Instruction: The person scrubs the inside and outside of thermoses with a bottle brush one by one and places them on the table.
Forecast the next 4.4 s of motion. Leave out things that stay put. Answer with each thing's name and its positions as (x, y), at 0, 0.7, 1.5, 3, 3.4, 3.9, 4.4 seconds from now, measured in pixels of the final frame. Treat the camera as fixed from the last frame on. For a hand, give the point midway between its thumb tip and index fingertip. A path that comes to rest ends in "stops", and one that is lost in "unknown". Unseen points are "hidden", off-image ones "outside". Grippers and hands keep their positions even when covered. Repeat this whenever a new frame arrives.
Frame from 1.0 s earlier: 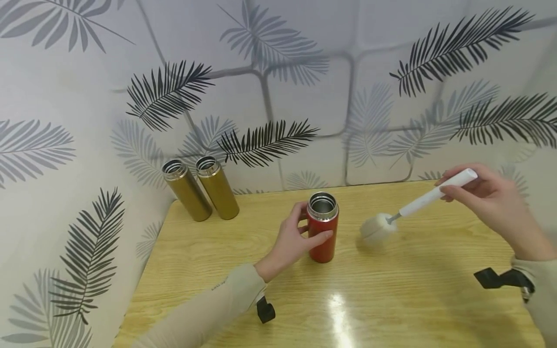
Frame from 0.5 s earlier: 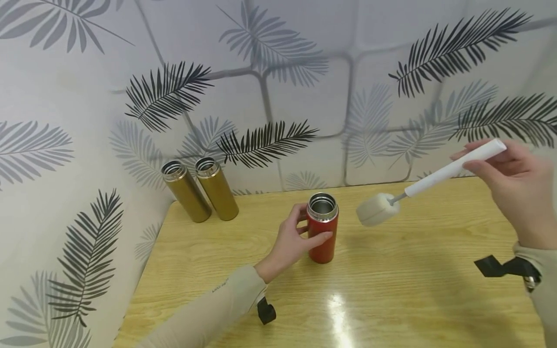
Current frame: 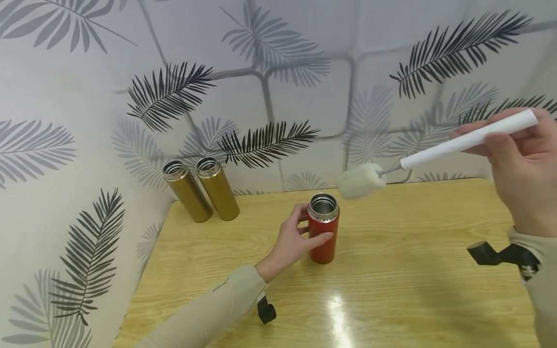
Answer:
red thermos: (323, 230) (323, 230) (323, 230) (317, 218) (316, 219) (316, 219) (320, 216)
white bottle brush with sponge head: (433, 154) (387, 160) (357, 163) (366, 182) (363, 188) (356, 191) (343, 201)
right hand: (465, 131) (416, 130) (370, 136) (377, 162) (376, 168) (367, 172) (355, 185)

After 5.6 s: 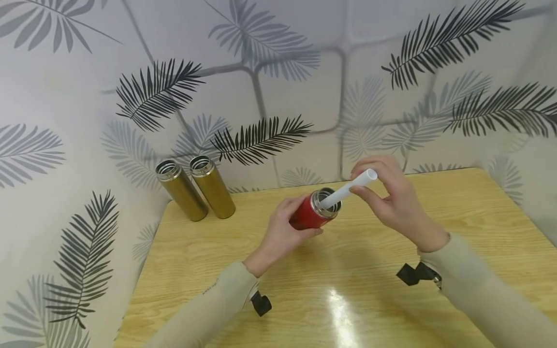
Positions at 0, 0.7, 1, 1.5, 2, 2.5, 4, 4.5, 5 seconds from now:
white bottle brush with sponge head: (332, 200) (337, 195) (331, 201) (336, 198) (360, 185) (371, 180) (416, 161) (397, 160) (396, 160)
left hand: (316, 210) (316, 207) (319, 207) (317, 206) (314, 206) (313, 205) (304, 205) (309, 208) (309, 205)
right hand: (348, 184) (354, 179) (343, 188) (355, 184) (381, 170) (393, 163) (453, 144) (440, 144) (431, 146)

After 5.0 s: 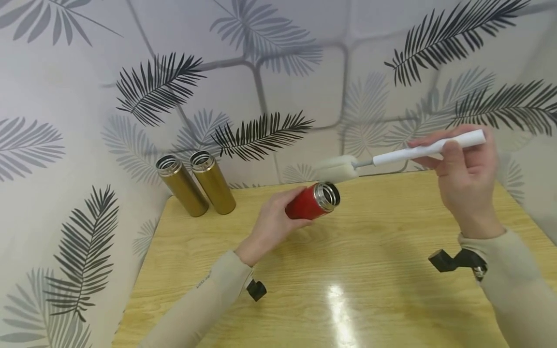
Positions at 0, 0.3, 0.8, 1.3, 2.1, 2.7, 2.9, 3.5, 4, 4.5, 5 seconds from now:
red thermos: (309, 202) (305, 200) (303, 195) (304, 200) (311, 202) (306, 196) (302, 193) (296, 210) (302, 211) stops
white bottle brush with sponge head: (398, 157) (399, 163) (404, 168) (396, 172) (402, 160) (405, 169) (405, 175) (407, 165) (381, 168) (367, 186) (364, 194)
left hand: (309, 202) (307, 199) (303, 195) (304, 199) (309, 202) (306, 197) (302, 194) (295, 189) (295, 186) stops
right hand: (434, 143) (432, 147) (431, 149) (434, 148) (436, 144) (436, 152) (440, 155) (448, 156) (420, 172) (391, 187) (381, 200)

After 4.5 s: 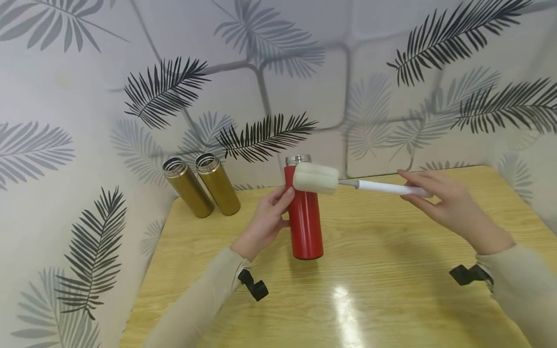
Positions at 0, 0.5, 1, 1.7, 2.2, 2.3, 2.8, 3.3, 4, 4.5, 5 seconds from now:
red thermos: (304, 209) (305, 208) (292, 193) (305, 214) (305, 209) (302, 204) (287, 188) (294, 196) (301, 203) (301, 200) (289, 185)
white bottle brush with sponge head: (370, 187) (367, 194) (360, 231) (369, 186) (364, 198) (362, 207) (360, 226) (357, 214) (368, 178) (365, 188) (357, 210)
left hand: (295, 185) (296, 184) (285, 176) (304, 192) (300, 189) (297, 186) (282, 176) (287, 181) (300, 188) (296, 186) (284, 175)
right hand: (395, 187) (384, 200) (377, 221) (385, 193) (381, 205) (378, 210) (375, 220) (374, 207) (386, 185) (376, 193) (372, 212)

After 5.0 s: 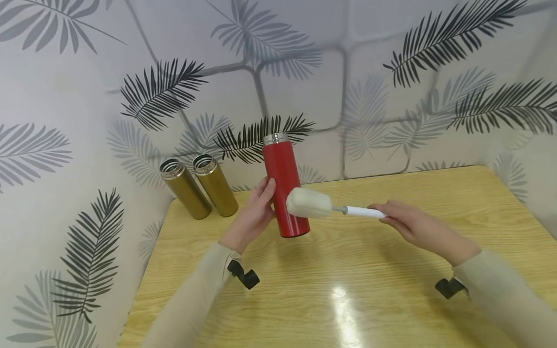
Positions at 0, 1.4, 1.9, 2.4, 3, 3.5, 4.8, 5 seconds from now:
red thermos: (286, 186) (302, 205) (294, 193) (288, 186) (298, 202) stops
white bottle brush with sponge head: (354, 211) (366, 185) (359, 209) (359, 213) (366, 190) (364, 189) (367, 198) (368, 194)
left hand: (281, 176) (299, 192) (288, 183) (283, 180) (297, 196) (295, 193) (290, 188) (294, 191)
right hand: (369, 212) (379, 194) (371, 211) (372, 211) (379, 196) stops

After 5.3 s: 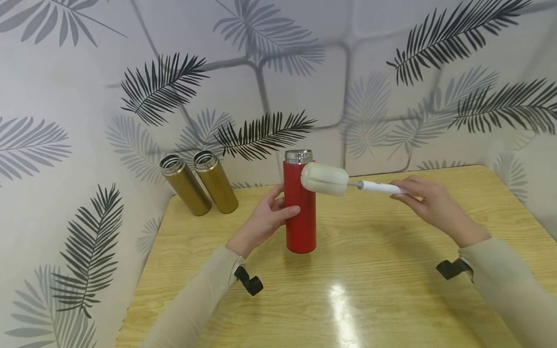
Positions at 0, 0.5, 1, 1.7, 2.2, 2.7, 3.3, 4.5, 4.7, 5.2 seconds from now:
red thermos: (300, 202) (300, 198) (291, 187) (299, 193) (302, 204) (300, 197) (292, 186) (302, 200) (301, 198) (291, 187)
white bottle brush with sponge head: (371, 187) (366, 196) (362, 218) (367, 198) (371, 185) (366, 195) (365, 219) (370, 187) (368, 194) (362, 216)
left hand: (298, 192) (296, 189) (286, 180) (291, 186) (302, 197) (298, 190) (290, 181) (302, 192) (299, 189) (288, 180)
right hand: (385, 193) (378, 202) (375, 216) (381, 202) (385, 194) (379, 201) (376, 217) (383, 194) (379, 200) (375, 216)

